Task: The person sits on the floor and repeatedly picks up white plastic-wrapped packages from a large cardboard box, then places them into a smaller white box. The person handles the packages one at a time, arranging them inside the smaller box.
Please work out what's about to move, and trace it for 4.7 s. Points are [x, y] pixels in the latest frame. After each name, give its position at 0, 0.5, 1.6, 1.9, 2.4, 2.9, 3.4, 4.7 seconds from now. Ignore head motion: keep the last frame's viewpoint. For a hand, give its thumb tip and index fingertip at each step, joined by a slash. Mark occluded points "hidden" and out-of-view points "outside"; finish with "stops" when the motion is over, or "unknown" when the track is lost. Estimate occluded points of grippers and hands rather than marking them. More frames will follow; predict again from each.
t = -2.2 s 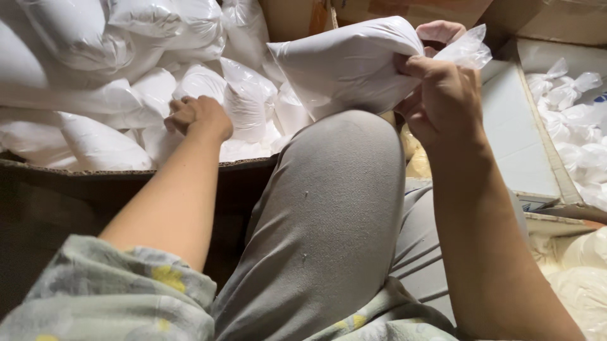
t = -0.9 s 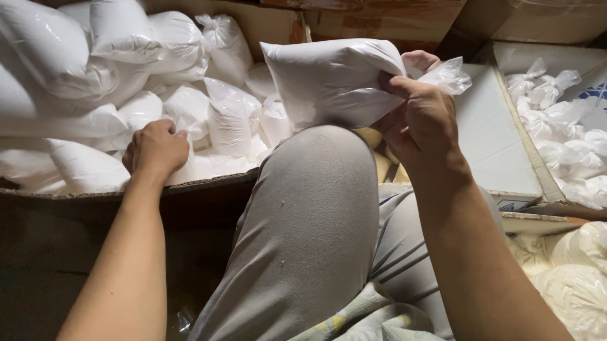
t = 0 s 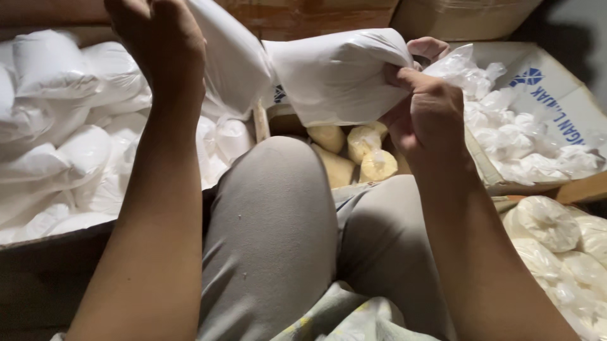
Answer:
white powder bag: [340, 76] [424, 92] [457, 115] [450, 113] [438, 112] [426, 116] [445, 116] [545, 94]
small white powder bag: [230, 59] [331, 49] [377, 150] [380, 145] stops
left hand: outside/[159, 4] outside [395, 90]/[391, 96] [403, 80]/[397, 100] [407, 75]/[406, 92] [392, 83]/[402, 105] [417, 75]/[414, 91] [487, 154]/[479, 150]
right hand: [397, 69]/[417, 46] [470, 85]/[491, 64] [491, 118]/[489, 105] [487, 116]/[476, 107] [488, 101]/[473, 92] [454, 110]/[478, 94] [503, 98]/[475, 105] [576, 89]/[576, 89]

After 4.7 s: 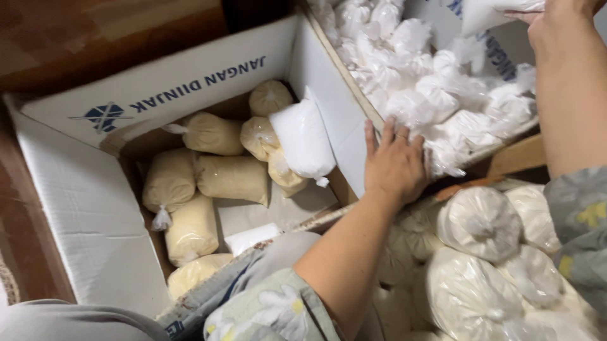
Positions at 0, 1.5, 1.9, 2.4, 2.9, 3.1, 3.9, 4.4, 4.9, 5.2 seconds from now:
small white powder bag: [303, 138] [303, 138] [303, 138] [303, 138] [303, 138] [296, 135] [299, 134] [367, 39] [465, 24] [469, 16]
left hand: [427, 150]/[417, 139] [413, 152]/[412, 142] [419, 154]/[415, 143] [375, 168]/[363, 150] [256, 197]/[248, 184] [261, 199]/[256, 191] [269, 176]/[268, 173] [361, 140]/[344, 115] [403, 126]/[406, 104] [396, 109]/[393, 106]
right hand: outside [454, 5]/outside outside [352, 49]/[355, 29] [299, 146]/[303, 149] [299, 164]/[300, 163] [315, 124]/[318, 122] [418, 40]/[413, 39] [526, 18]/[513, 30] outside/[513, 2]

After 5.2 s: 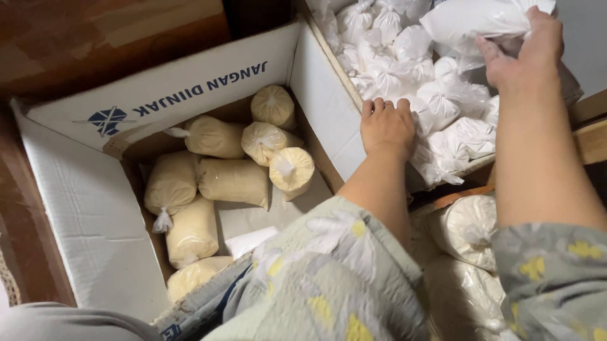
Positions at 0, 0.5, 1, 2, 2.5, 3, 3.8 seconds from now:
small white powder bag: [479, 24] [447, 30] [450, 16] [445, 8] [453, 20] [439, 22] hidden
left hand: [404, 116]/[400, 113] [404, 119]/[398, 121] [409, 117]/[400, 121] [418, 125]/[403, 117] [418, 123]/[401, 115] [415, 123]/[399, 115] [415, 119]/[398, 112]
right hand: [535, 7]/[524, 10] [519, 7]/[508, 15] [470, 6]/[480, 13] [428, 32]/[439, 28] [452, 31]/[468, 19] [442, 43]/[452, 20] [443, 10]/[451, 9]

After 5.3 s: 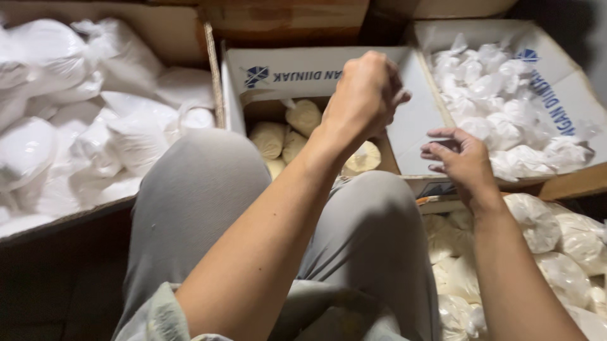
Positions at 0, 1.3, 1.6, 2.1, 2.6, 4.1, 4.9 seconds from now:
large white powder bag: hidden outside outside outside outside [394, 115] [397, 146]
left hand: [408, 94]/[396, 96] outside outside outside outside [402, 24]/[401, 52] [369, 116]/[370, 119]
right hand: [431, 146]/[428, 136] [74, 94]/[65, 76] [8, 104]/outside [71, 170]/[60, 150] [85, 167]/[85, 146] [436, 121]/[376, 123] [429, 150]/[416, 153]

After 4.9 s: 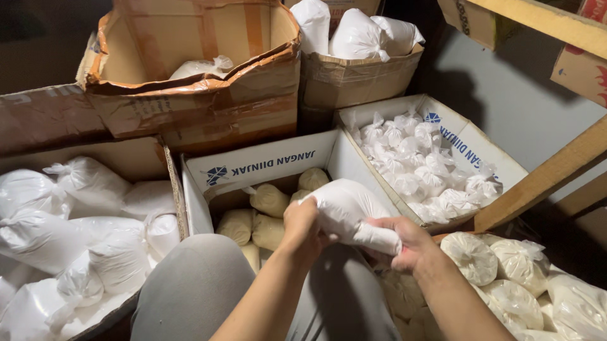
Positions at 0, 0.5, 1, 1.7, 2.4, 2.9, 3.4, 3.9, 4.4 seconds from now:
large white powder bag: [349, 214] [338, 40] [338, 40] [338, 40] [338, 40] [338, 40] hidden hidden hidden
left hand: [313, 200]/[317, 200] [355, 87]/[338, 67] [347, 114]/[336, 110] [327, 128]/[320, 123] [194, 136]/[196, 131] [31, 220]/outside outside [66, 289]/[54, 300] [61, 294]/outside
right hand: [372, 217]/[363, 221] [383, 82]/[378, 78] [378, 107]/[371, 98] [370, 124]/[366, 118] [300, 152]/[289, 159] [113, 141]/[119, 138] outside [12, 287]/[13, 279] [57, 283]/[67, 280]

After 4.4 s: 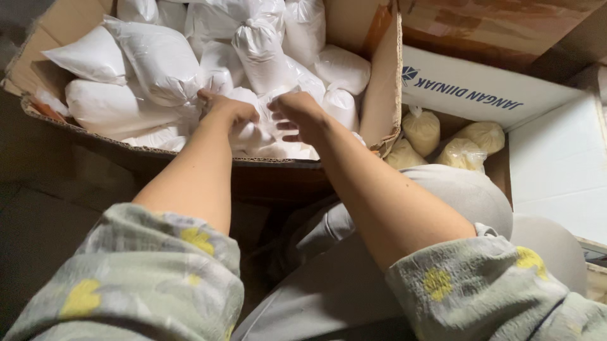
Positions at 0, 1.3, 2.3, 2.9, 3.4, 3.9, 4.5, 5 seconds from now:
knotted white powder bag: hidden [351, 68] [362, 75] [584, 100] outside outside outside outside
knotted white powder bag: hidden [274, 111] [271, 89] [437, 146] outside outside [583, 310] [583, 310]
left hand: [257, 118]/[189, 91] [292, 131]/[263, 124] [261, 43]/[272, 54] unknown
right hand: [270, 108]/[270, 109] [349, 45]/[393, 62] [359, 50]/[397, 71] [572, 55]/outside outside outside outside outside

